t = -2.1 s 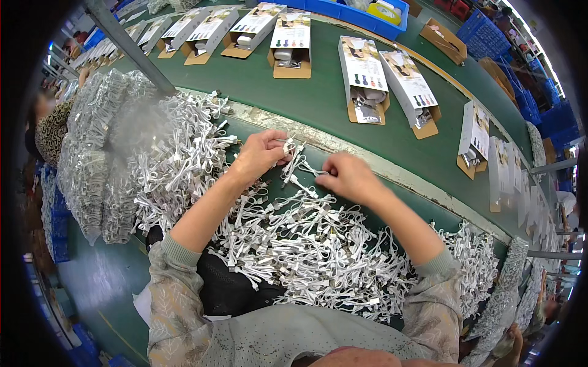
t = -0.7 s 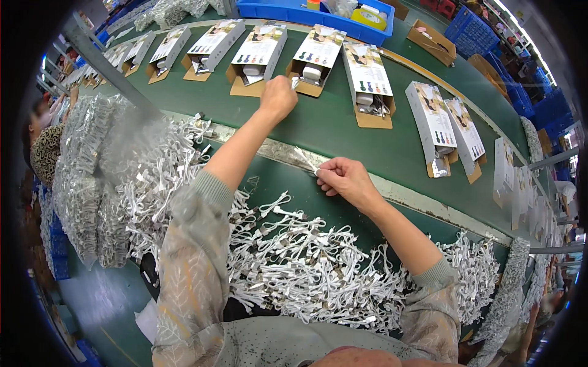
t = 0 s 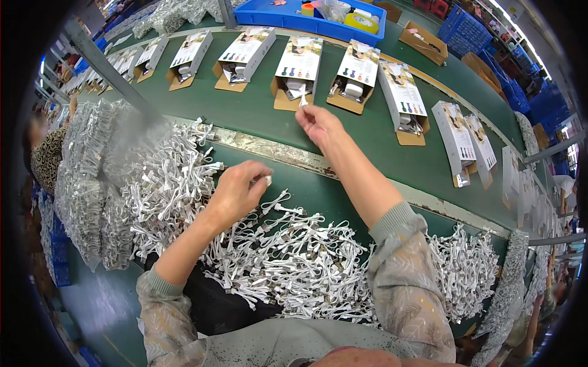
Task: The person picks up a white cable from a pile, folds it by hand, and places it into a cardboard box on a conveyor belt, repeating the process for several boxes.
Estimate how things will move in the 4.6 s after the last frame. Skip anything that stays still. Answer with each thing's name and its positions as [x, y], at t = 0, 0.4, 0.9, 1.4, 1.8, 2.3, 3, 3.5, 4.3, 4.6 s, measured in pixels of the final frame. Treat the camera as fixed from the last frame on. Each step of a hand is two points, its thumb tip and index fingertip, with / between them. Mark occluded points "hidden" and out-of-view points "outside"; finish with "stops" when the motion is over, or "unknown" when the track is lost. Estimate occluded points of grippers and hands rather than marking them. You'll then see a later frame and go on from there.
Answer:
white cable: [275, 202] [278, 198] [271, 176] [276, 174] [259, 99] [429, 149] stops
white cable: hidden [294, 210] [302, 142] [315, 92] [336, 97] hidden hidden hidden hidden hidden
white cable: hidden hidden hidden hidden hidden [297, 183] [338, 149] [291, 92] hidden hidden
white cable: hidden hidden hidden hidden hidden hidden [314, 161] [291, 149] hidden hidden
left hand: [265, 180]/[266, 174] [264, 213]/[262, 202] [261, 192]/[258, 189] [264, 187]/[261, 189] [255, 112]/[252, 116] [283, 176]/[285, 154] [304, 156]/[314, 143] [283, 160]/[277, 159] [288, 117]/[294, 108] [283, 183]/[296, 177]
right hand: [303, 106]/[303, 107] [291, 176]/[293, 177] [306, 149]/[304, 154] [324, 87]/[318, 98] [310, 221]/[318, 200] [304, 180]/[307, 182] [347, 159]/[350, 166] [297, 98]/[297, 99] [344, 176]/[354, 182] [343, 175]/[353, 181]

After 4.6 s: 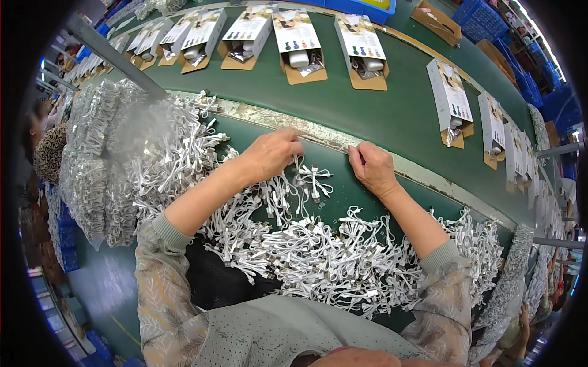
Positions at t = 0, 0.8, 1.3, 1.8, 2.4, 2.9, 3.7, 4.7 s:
white cable: [298, 165] [282, 61] hidden hidden hidden hidden hidden hidden
white cable: hidden [313, 157] [318, 170] [317, 165] [282, 60] hidden hidden hidden
white cable: hidden hidden [336, 185] [338, 174] [358, 87] hidden hidden hidden
white cable: hidden hidden hidden [322, 185] [322, 185] [320, 183] [306, 113] hidden
white cable: hidden hidden hidden hidden hidden [352, 212] [343, 111] hidden
left hand: [288, 156]/[302, 151] [279, 63]/[275, 62] [310, 164]/[312, 155] [301, 168]/[296, 163] [282, 68]/[276, 71] [305, 174]/[309, 164] [285, 124]/[282, 125] [352, 202]/[361, 172]
right hand: [351, 150]/[361, 157] [346, 150]/[357, 157] [347, 171]/[340, 159] [345, 190]/[354, 188] [358, 87]/[356, 95] [357, 204]/[349, 195] [350, 120]/[350, 126] [391, 234]/[407, 222]

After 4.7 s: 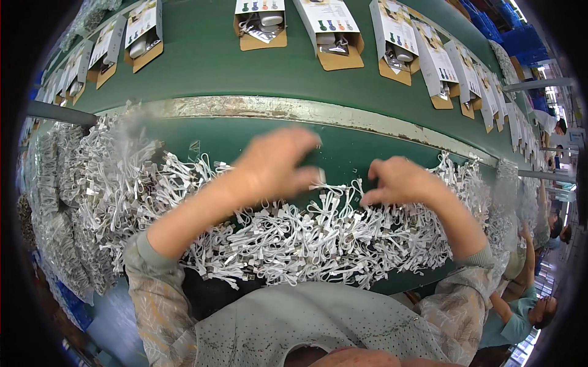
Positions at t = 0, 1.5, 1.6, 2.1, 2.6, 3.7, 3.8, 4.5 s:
white cable: hidden [180, 62] [171, 50] [204, 35] [204, 35] hidden hidden hidden
white cable: hidden [261, 136] [261, 136] [261, 136] [237, 113] hidden hidden hidden
white cable: hidden [282, 156] [282, 156] [281, 144] [285, 128] hidden hidden hidden
white cable: hidden hidden hidden hidden [287, 167] [280, 169] [282, 166] [214, 86]
left hand: [311, 177]/[313, 140] [171, 67]/[171, 70] [166, 58]/[164, 61] [240, 88]/[239, 84] [227, 128]/[220, 127] [179, 67]/[183, 51] [190, 77]/[199, 60] [185, 140]/[181, 144]
right hand: [365, 200]/[379, 181] [258, 46]/[258, 38] [268, 76]/[266, 68] [288, 151]/[294, 139] [295, 131]/[301, 133] [289, 179]/[294, 164] [292, 173]/[297, 161] [221, 102]/[219, 102]

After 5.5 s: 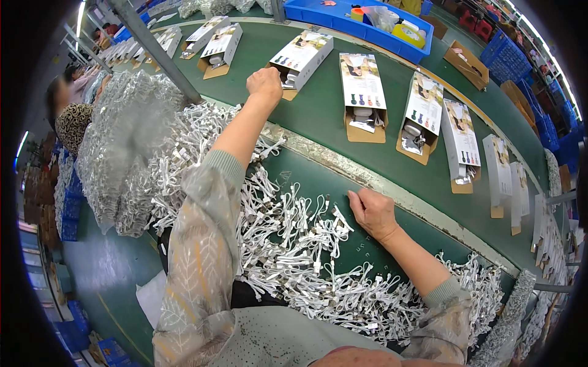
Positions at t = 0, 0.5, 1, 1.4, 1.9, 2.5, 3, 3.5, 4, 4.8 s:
white cable: hidden hidden [324, 197] [300, 184] [319, 199] [298, 110] [309, 71] hidden hidden hidden
white cable: hidden hidden hidden hidden [332, 211] [325, 189] [394, 123] hidden hidden hidden
white cable: hidden hidden hidden hidden hidden hidden [328, 191] [328, 191] [324, 188] [369, 101]
left hand: [276, 80]/[271, 81] [290, 156]/[279, 145] [313, 189]/[311, 183] [263, 125]/[246, 113] [312, 206]/[311, 197] [295, 123]/[295, 123] [306, 81]/[304, 83] [322, 67]/[317, 65] [305, 163]/[322, 160] [295, 131]/[293, 132]
right hand: [351, 195]/[363, 205] [353, 190]/[363, 200] [352, 189]/[363, 198] [350, 190]/[361, 199] [332, 214]/[335, 199] [349, 186]/[351, 186] [396, 123]/[396, 124] [376, 155]/[378, 146] [340, 200]/[343, 193] [370, 110]/[369, 111]

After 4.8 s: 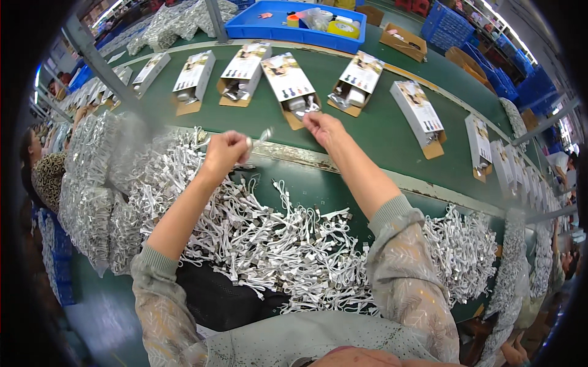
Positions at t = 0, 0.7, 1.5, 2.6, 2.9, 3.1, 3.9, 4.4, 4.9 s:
white cable: [260, 139] [271, 97] hidden hidden hidden hidden hidden hidden hidden
white cable: [283, 195] [292, 195] [273, 119] hidden hidden hidden hidden hidden hidden
white cable: hidden hidden hidden [294, 188] [311, 162] [334, 165] [297, 134] [312, 110] hidden
white cable: hidden hidden hidden hidden hidden hidden [311, 250] [294, 226] [253, 114]
left hand: [251, 143]/[250, 145] [257, 122]/[263, 113] [269, 190]/[272, 185] [280, 313]/[278, 288] [307, 281]/[314, 253] [294, 253]/[299, 231] [305, 263]/[311, 257] [285, 237]/[285, 233] [255, 118]/[254, 121]
right hand: [311, 112]/[311, 113] [309, 198]/[304, 190] [272, 128]/[271, 129] [308, 180]/[311, 175] [326, 169]/[332, 169] [344, 169]/[348, 172] [305, 139]/[306, 143] [331, 127]/[334, 128] [349, 177]/[352, 178]

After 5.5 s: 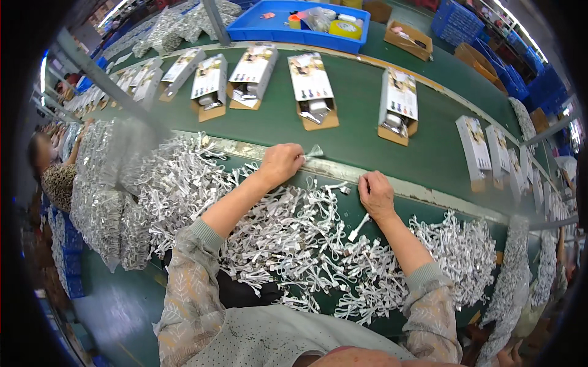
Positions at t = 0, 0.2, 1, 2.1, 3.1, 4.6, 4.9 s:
white cable: [312, 153] [260, 108] hidden hidden hidden hidden hidden
white cable: hidden hidden hidden hidden hidden [294, 99] [323, 102]
white cable: hidden hidden hidden hidden hidden [352, 137] [375, 137]
left hand: [299, 155]/[298, 154] [261, 115]/[257, 118] [246, 154]/[250, 153] [332, 157]/[330, 151] [299, 134]/[311, 127] [286, 107]/[283, 111] [319, 117]/[322, 109]

